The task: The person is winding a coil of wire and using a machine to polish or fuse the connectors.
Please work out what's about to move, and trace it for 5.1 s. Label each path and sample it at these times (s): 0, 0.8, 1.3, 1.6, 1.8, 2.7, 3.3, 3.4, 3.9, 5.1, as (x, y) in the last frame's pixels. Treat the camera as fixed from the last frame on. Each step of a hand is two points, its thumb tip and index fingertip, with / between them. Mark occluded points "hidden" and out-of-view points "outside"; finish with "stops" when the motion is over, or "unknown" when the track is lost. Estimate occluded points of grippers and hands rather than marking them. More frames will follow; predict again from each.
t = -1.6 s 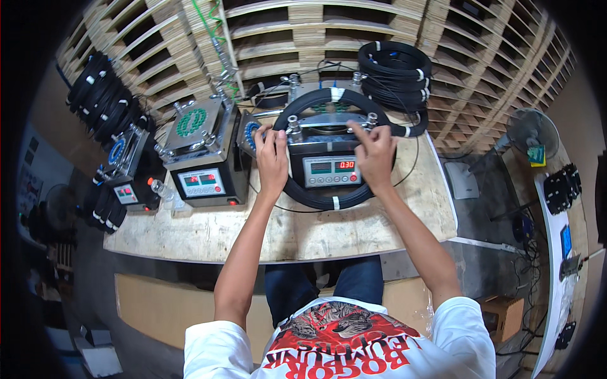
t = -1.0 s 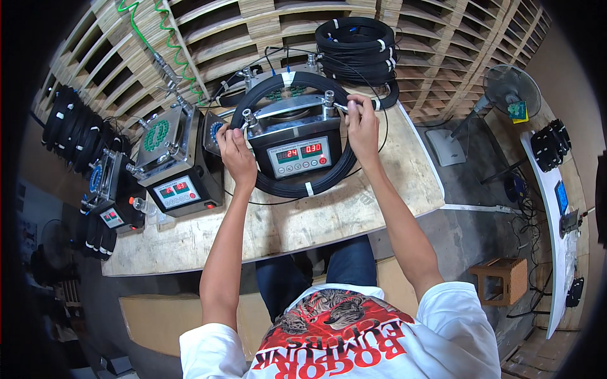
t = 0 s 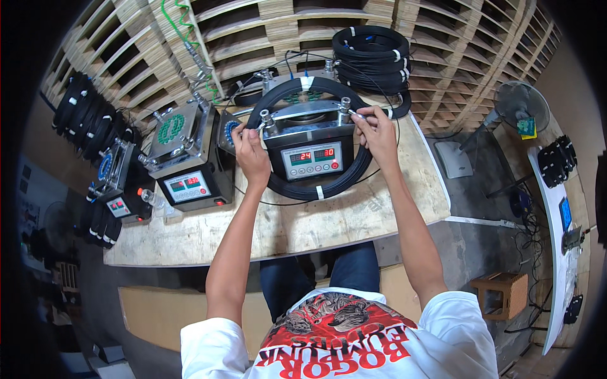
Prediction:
metal clamp post with lever: (329, 66) (329, 66) (329, 66) (329, 66) (329, 66) (329, 66) (333, 72) (335, 72) (343, 71) (329, 70)
left hand: (252, 131)/(255, 131) (253, 129)/(256, 131) (261, 136)/(250, 123) (257, 138)/(250, 127) (256, 137)/(249, 127) (251, 134)/(241, 124) (256, 69)/(262, 78) (260, 70)/(265, 78) (274, 81)/(262, 72) (273, 80)/(263, 77)
right hand: (354, 119)/(359, 117) (330, 166)/(335, 156) (372, 119)/(375, 108) (370, 113)/(364, 105) (370, 111)/(363, 102) (371, 108)/(367, 106) (341, 59)/(337, 67) (339, 60)/(336, 68) (337, 65)/(340, 68) (323, 74)/(323, 64)

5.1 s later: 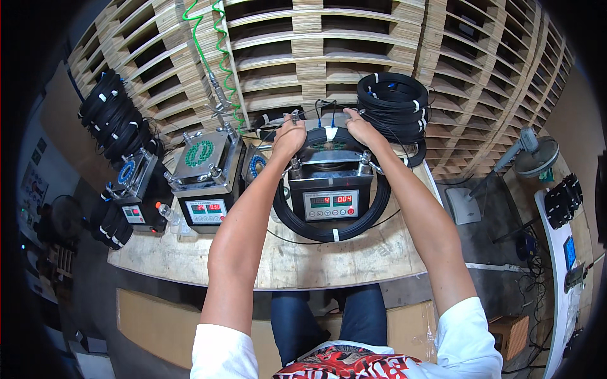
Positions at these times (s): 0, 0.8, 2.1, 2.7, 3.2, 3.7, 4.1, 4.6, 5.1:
left hand: (300, 121)/(290, 116) (299, 117)/(284, 104) (301, 110)/(280, 112) (302, 118)/(286, 111) (300, 120)/(288, 111) (299, 120)/(286, 107) (303, 123)/(287, 112) stops
right hand: (347, 119)/(347, 109) (352, 114)/(354, 110) (342, 113)/(348, 112) (355, 113)/(361, 105) (351, 114)/(358, 107) (347, 117)/(351, 101) (353, 115)/(359, 99) (352, 114)/(361, 107) (354, 111)/(361, 107)

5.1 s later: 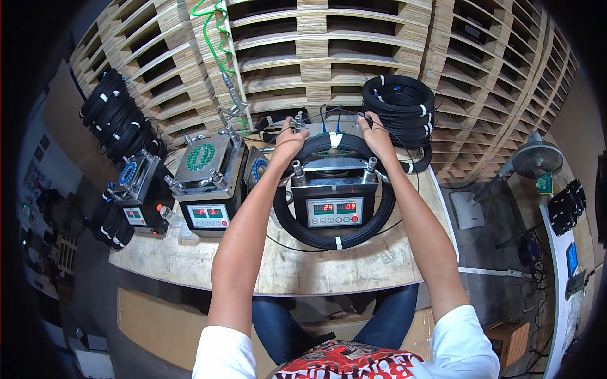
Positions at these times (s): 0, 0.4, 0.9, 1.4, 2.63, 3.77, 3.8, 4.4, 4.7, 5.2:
left hand: (307, 131)/(289, 118) (306, 126)/(290, 117) (308, 118)/(292, 112) (307, 125)/(289, 115) (308, 128)/(294, 121) (306, 128)/(291, 120) (306, 128)/(291, 120) (305, 128)/(291, 121) (306, 127)/(292, 123) (311, 127)/(293, 123)

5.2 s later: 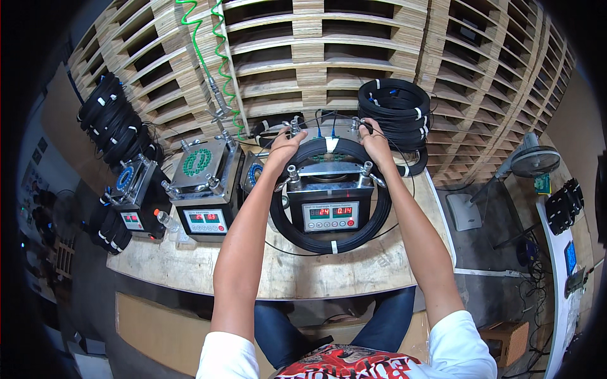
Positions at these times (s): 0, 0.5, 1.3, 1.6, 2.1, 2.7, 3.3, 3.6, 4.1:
left hand: (304, 132)/(286, 128) (299, 128)/(282, 128) (287, 123)/(280, 126) (293, 127)/(292, 129) (292, 125)/(292, 130) (291, 125)/(295, 132) (292, 126)/(295, 131) (296, 127)/(297, 129) (278, 120)/(289, 130)

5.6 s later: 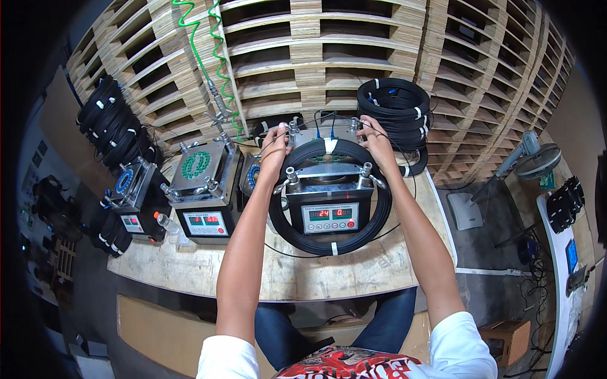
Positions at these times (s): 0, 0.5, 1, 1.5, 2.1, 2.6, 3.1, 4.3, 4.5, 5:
left hand: (282, 124)/(286, 130) (288, 125)/(295, 131) (293, 127)/(299, 131) (289, 128)/(297, 130) (291, 129)/(299, 133) (293, 127)/(301, 130) (292, 127)/(297, 129) stops
right hand: (364, 123)/(359, 117) (362, 125)/(356, 121) (366, 124)/(356, 121) (364, 125)/(352, 122) (361, 126)/(350, 128) (364, 126)/(355, 128) (364, 126)/(353, 127) (360, 128)/(352, 122) (363, 128)/(356, 118) (359, 126)/(356, 114)

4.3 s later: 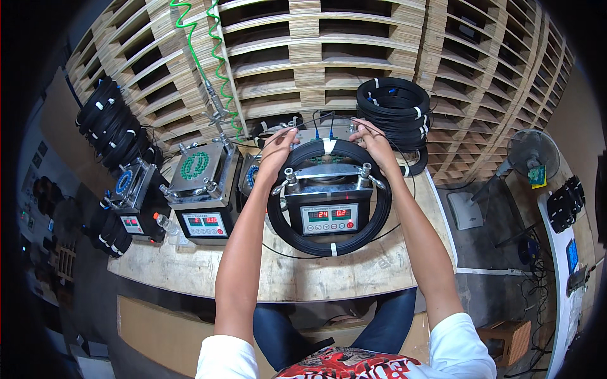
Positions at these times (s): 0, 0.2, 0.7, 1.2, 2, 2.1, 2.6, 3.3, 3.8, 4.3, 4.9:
right hand: (360, 128)/(351, 122) (363, 129)/(356, 119) (359, 127)/(356, 114) stops

